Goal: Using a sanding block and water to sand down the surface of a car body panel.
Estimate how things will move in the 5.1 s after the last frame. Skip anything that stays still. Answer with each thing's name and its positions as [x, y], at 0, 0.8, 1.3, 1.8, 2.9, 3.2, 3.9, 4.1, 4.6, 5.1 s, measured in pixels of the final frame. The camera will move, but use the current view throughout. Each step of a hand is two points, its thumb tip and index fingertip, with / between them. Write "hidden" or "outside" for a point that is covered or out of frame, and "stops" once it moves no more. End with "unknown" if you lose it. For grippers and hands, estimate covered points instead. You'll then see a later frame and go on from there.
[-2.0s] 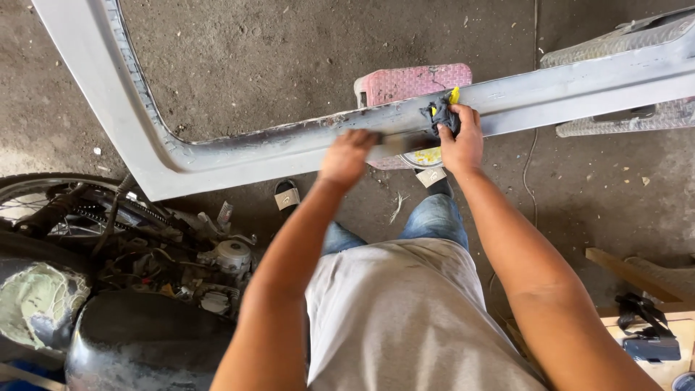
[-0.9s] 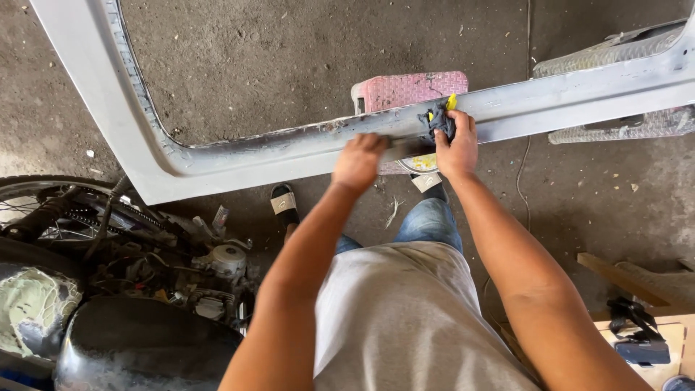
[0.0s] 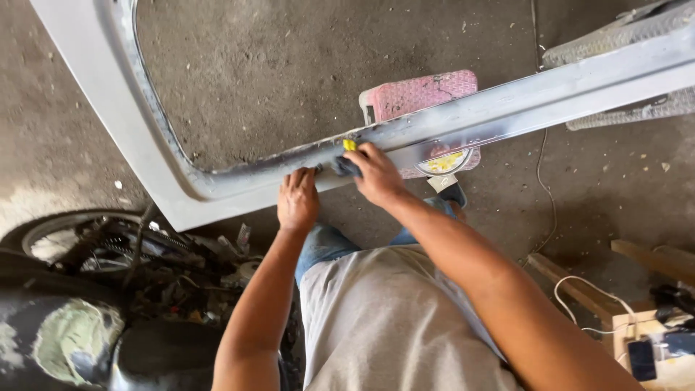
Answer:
small dark sanding block: [312, 171] [512, 132] [623, 153] outside outside outside outside outside outside outside
gray and yellow rag: [346, 161] [543, 134] [648, 166] outside outside outside outside outside outside outside
left hand: [311, 184]/[312, 167] [512, 143]/[511, 129] [619, 166]/[619, 149] outside outside outside outside outside outside outside
right hand: [355, 178]/[347, 154] [540, 141]/[538, 129] [628, 177]/[642, 159] outside outside outside outside outside outside outside

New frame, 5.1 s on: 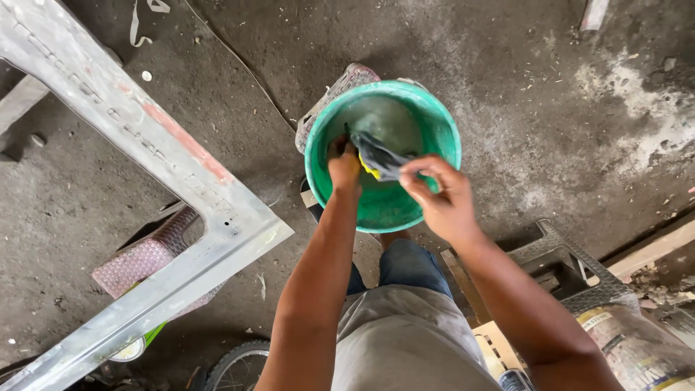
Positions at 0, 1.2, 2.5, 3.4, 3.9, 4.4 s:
small dark sanding block: [345, 135] [248, 229] [180, 278] [198, 265] [200, 271] [222, 255]
gray and yellow rag: [379, 159] [256, 231] [226, 238] [278, 220] [282, 225] [257, 250]
left hand: [353, 138]/[349, 131] [253, 231]/[247, 222] [178, 292]/[172, 275] [193, 284]/[197, 260] [203, 287]/[200, 265] [219, 271]/[220, 251]
right hand: [404, 179]/[406, 170] [252, 222]/[256, 209] [227, 243]/[213, 234] [275, 227]/[283, 213] [276, 227]/[281, 214] [254, 250]/[254, 239]

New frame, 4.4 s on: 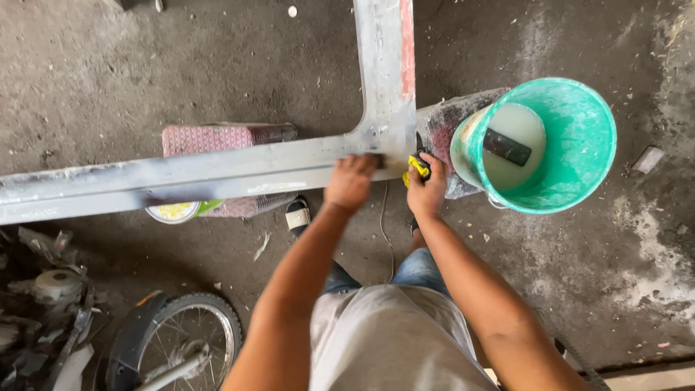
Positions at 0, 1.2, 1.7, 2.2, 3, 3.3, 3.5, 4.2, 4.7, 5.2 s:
small dark sanding block: [374, 162] [384, 154] [404, 148] [301, 153] [334, 143] [310, 149] [342, 146] [266, 147] [295, 154] [347, 163]
gray and yellow rag: [417, 168] [441, 164] [424, 160] [374, 148] [373, 151] [373, 153] [370, 152] [369, 151] [373, 151] [392, 147]
left hand: [363, 175]/[371, 158] [372, 165]/[384, 150] [388, 163]/[397, 148] [300, 161]/[299, 153] [331, 156]/[335, 147] [310, 158]/[312, 151] [337, 159]/[341, 151] [276, 157]/[274, 151] [296, 166]/[294, 158] [340, 175]/[347, 159]
right hand: [413, 168]/[424, 157] [443, 158]/[453, 148] [425, 155]/[441, 142] [367, 165]/[373, 145] [371, 167]/[373, 146] [369, 165]/[371, 145] [368, 166]/[368, 146] [366, 163]/[369, 145] [370, 162]/[373, 145] [391, 151]/[398, 135]

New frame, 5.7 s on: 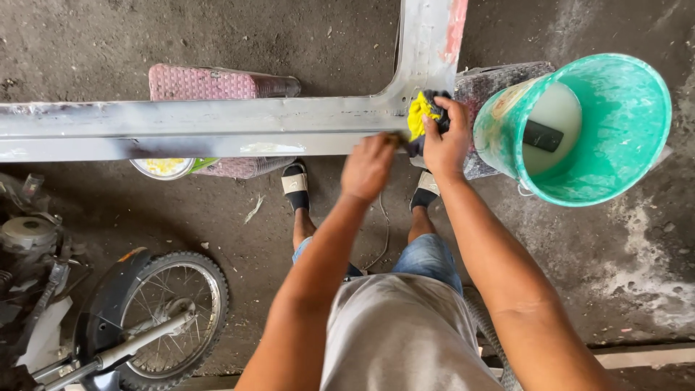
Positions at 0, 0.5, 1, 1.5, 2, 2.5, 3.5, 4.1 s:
small dark sanding block: [395, 139] [422, 139] [429, 136] [424, 140] [410, 136] [391, 141] [391, 134] [402, 133]
gray and yellow rag: [426, 115] [409, 71] [409, 78] [416, 75] stops
left hand: [385, 157]/[391, 142] [407, 154]/[409, 144] [421, 156]/[429, 139] [419, 156]/[425, 138] [406, 153]/[410, 135] [389, 157]/[390, 139] [381, 150]/[395, 129] [385, 147]/[403, 129]
right hand: [425, 119]/[437, 103] [418, 91]/[415, 59] [421, 94]/[404, 69] [430, 93]/[411, 67] stops

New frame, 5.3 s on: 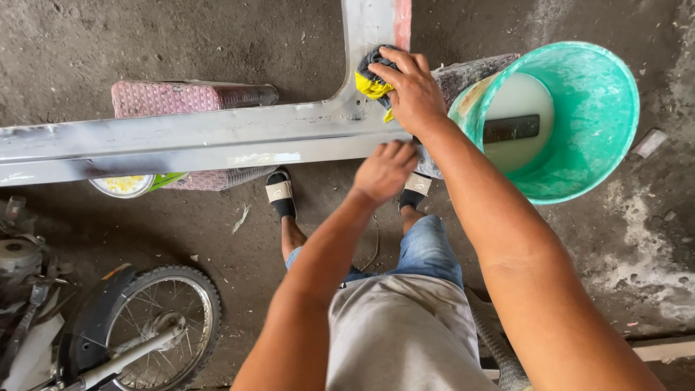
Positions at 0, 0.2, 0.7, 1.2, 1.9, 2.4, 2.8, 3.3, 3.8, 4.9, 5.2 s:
small dark sanding block: [413, 151] [377, 149] [388, 153] [373, 139] [288, 150] [288, 152] [317, 159] [305, 155] [316, 155] [155, 161] [162, 161]
gray and yellow rag: [376, 76] [374, 76] [372, 78] [374, 77] [365, 110] [344, 137] [344, 136] [341, 136] [343, 135] [186, 149] [333, 134]
left hand: [404, 171]/[412, 157] [365, 171]/[378, 155] [378, 171]/[390, 157] [361, 156]/[360, 143] [287, 165]/[288, 155] [282, 166]/[286, 157] [299, 170]/[304, 159] [298, 174]/[304, 158] [295, 165]/[300, 154] [161, 173]/[148, 162] [169, 174]/[158, 162]
right hand: [395, 93]/[370, 66] [393, 93]/[369, 66] [393, 93]/[368, 67] [378, 98]/[370, 66] [364, 128]/[363, 104] [344, 153]/[345, 130] [345, 151]/[346, 127] [343, 149]/[344, 125] [344, 149]/[346, 124] [200, 160]/[180, 144] [326, 149]/[331, 128]

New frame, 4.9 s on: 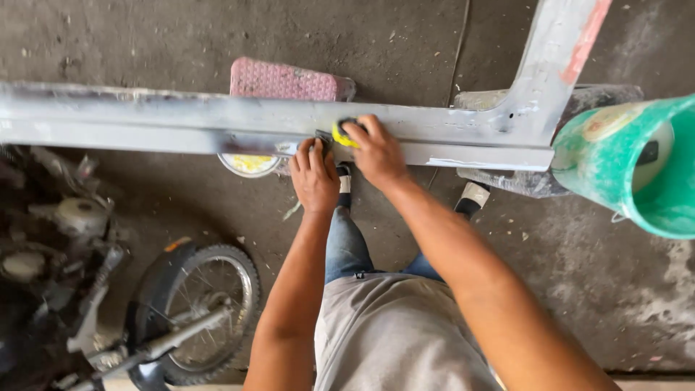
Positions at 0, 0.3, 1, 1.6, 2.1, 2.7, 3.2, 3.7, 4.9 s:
small dark sanding block: [323, 140] [323, 142] [429, 153] [440, 155] [439, 153] [409, 134] [423, 112] [445, 149] [409, 149]
gray and yellow rag: [347, 133] [493, 136] [505, 140] [505, 136] [503, 135] [506, 134] [509, 134] [513, 135] [359, 122]
left hand: [326, 153]/[316, 140] [327, 155]/[320, 142] [412, 161]/[417, 144] [424, 169]/[436, 156] [421, 166]/[431, 152] [400, 149]/[402, 137] [408, 124]/[411, 113] [431, 160]/[442, 155] [362, 141]/[352, 112]
right hand: [354, 146]/[346, 127] [477, 150]/[496, 130] [496, 157]/[509, 133] [492, 151]/[507, 129] [491, 151]/[507, 128] [493, 150]/[510, 127] [495, 153]/[512, 128] [498, 151]/[515, 128] [426, 153]/[413, 145]

